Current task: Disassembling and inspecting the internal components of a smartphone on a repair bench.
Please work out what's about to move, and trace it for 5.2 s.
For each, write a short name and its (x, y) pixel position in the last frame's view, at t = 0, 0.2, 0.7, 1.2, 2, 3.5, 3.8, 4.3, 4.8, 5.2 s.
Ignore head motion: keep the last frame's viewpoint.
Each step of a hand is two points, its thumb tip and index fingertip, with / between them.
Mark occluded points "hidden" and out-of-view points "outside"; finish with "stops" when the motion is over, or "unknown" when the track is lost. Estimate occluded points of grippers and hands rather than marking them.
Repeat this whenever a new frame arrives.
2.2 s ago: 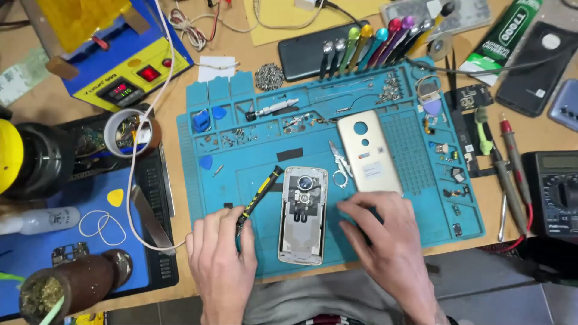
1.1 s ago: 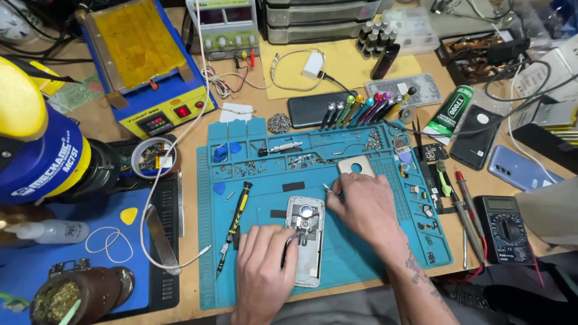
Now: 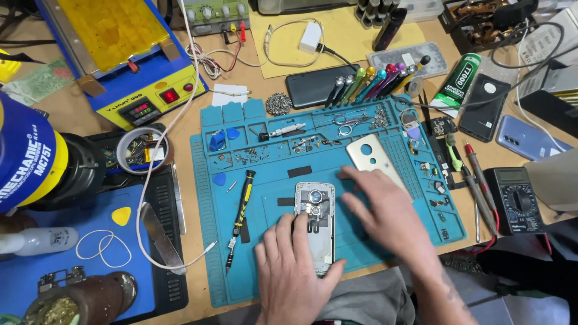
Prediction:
opened smartphone body: (314, 227) (313, 226) (313, 216) (299, 194) (377, 157) (347, 221) stops
gold phone back cover: (375, 165) (375, 165) (403, 172) (390, 172) (504, 164) (332, 275) (327, 267) (337, 270) (344, 268) (343, 269)
yellow and black screwdriver: (239, 218) (239, 218) (239, 218) (239, 218) (239, 218) (245, 206) (302, 229) (358, 197) (377, 193) (380, 207)
left hand: (345, 262)/(303, 215) (332, 257)/(306, 221) (313, 249)/(309, 214) (293, 220)/(286, 198) (342, 174)/(365, 155) (249, 213)/(235, 215) (310, 224)/(301, 224) (364, 200)/(359, 198) (381, 197)/(379, 194) (380, 210)/(379, 208)
right hand: (342, 198)/(340, 172) (333, 212)/(331, 186) (357, 204)/(364, 172) (370, 197)/(376, 150) (500, 169)/(506, 142) (338, 303)/(328, 271) (331, 281)/(328, 267) (341, 303)/(331, 262) (362, 303)/(339, 262) (367, 305)/(344, 266)

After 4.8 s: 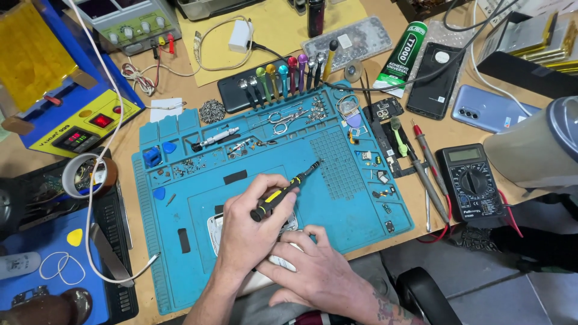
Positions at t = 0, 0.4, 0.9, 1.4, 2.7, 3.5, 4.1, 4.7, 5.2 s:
opened smartphone body: (253, 227) (253, 227) (253, 227) (253, 227) (253, 227) (246, 216) (245, 210) stops
yellow and black screwdriver: (284, 192) (290, 206) (286, 189) (211, 216) (77, 297) (149, 268) (132, 281) (109, 300) (122, 282)
left hand: (292, 195)/(289, 193) (292, 209)/(291, 207) (293, 194)/(290, 192) (219, 215)/(217, 213) (117, 273)/(123, 270) (172, 277)/(166, 263) (152, 293)/(153, 275) (144, 296)/(145, 279) (164, 273)/(160, 262)
right hand: (266, 306)/(259, 264) (275, 307)/(264, 267) (283, 313)/(270, 268) (295, 213)/(292, 162) (176, 155)/(177, 157) (265, 231)/(252, 194) (199, 190)/(193, 195) (193, 171)/(201, 160) (205, 182)/(210, 177)

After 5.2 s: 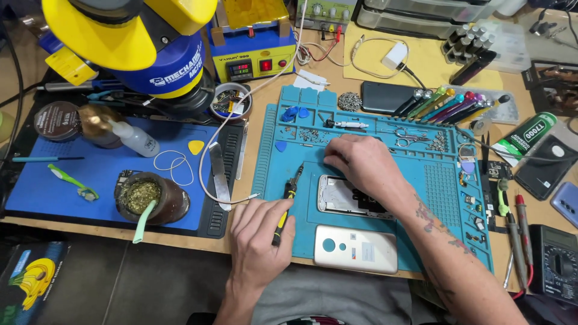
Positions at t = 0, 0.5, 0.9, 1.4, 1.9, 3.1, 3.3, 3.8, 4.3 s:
gold phone back cover: (356, 249) (356, 249) (356, 249) (356, 249) (356, 249) (348, 248) (345, 255) (343, 257) (350, 255)
yellow and black screwdriver: (286, 203) (283, 205) (267, 212) (260, 215) (256, 215) (266, 190) (266, 186) (274, 185) (272, 189)
left hand: (291, 214)/(292, 203) (288, 212)/(289, 203) (265, 220)/(267, 209) (255, 224)/(258, 211) (247, 225)/(251, 212) (256, 185)/(264, 180) (264, 189)/(270, 181) (280, 210)/(285, 194) (364, 260)/(360, 234)
right hand: (326, 158)/(329, 156) (315, 169)/(310, 160) (314, 166)/(311, 163) (318, 178)/(322, 182) (311, 173)/(320, 183) (349, 218)/(325, 216) (342, 254)/(333, 227) (365, 271)/(361, 243) (358, 224)/(357, 182)

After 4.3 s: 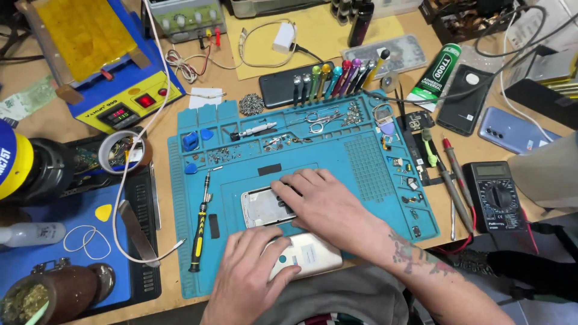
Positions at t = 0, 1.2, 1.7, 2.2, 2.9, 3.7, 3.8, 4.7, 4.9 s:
opened smartphone body: (275, 204) (343, 217) (390, 183) (439, 148) (350, 130) (328, 125) stops
gold phone back cover: (303, 255) hidden hidden (296, 269) (299, 254) (299, 255) (301, 254) (283, 216) (275, 216)
right hand: (297, 224)/(275, 187) (349, 230)/(358, 226) (464, 198)/(468, 187) (440, 168)/(463, 155) (344, 128)/(337, 109) (328, 156)/(329, 104) (333, 168)/(332, 120) (314, 232)/(311, 193) (307, 243)/(305, 231)

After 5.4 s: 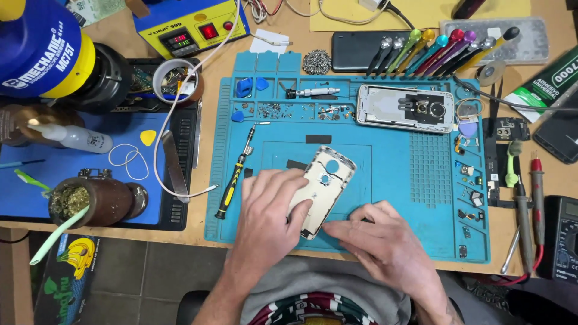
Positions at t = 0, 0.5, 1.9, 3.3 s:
left hand: (310, 198)/(307, 183) (323, 219)/(308, 189) (187, 206)/(194, 201) (276, 197)/(275, 198)
right hand: (339, 239)/(324, 227) (337, 242)/(321, 221) (339, 223)/(339, 191) (343, 218)/(341, 199)

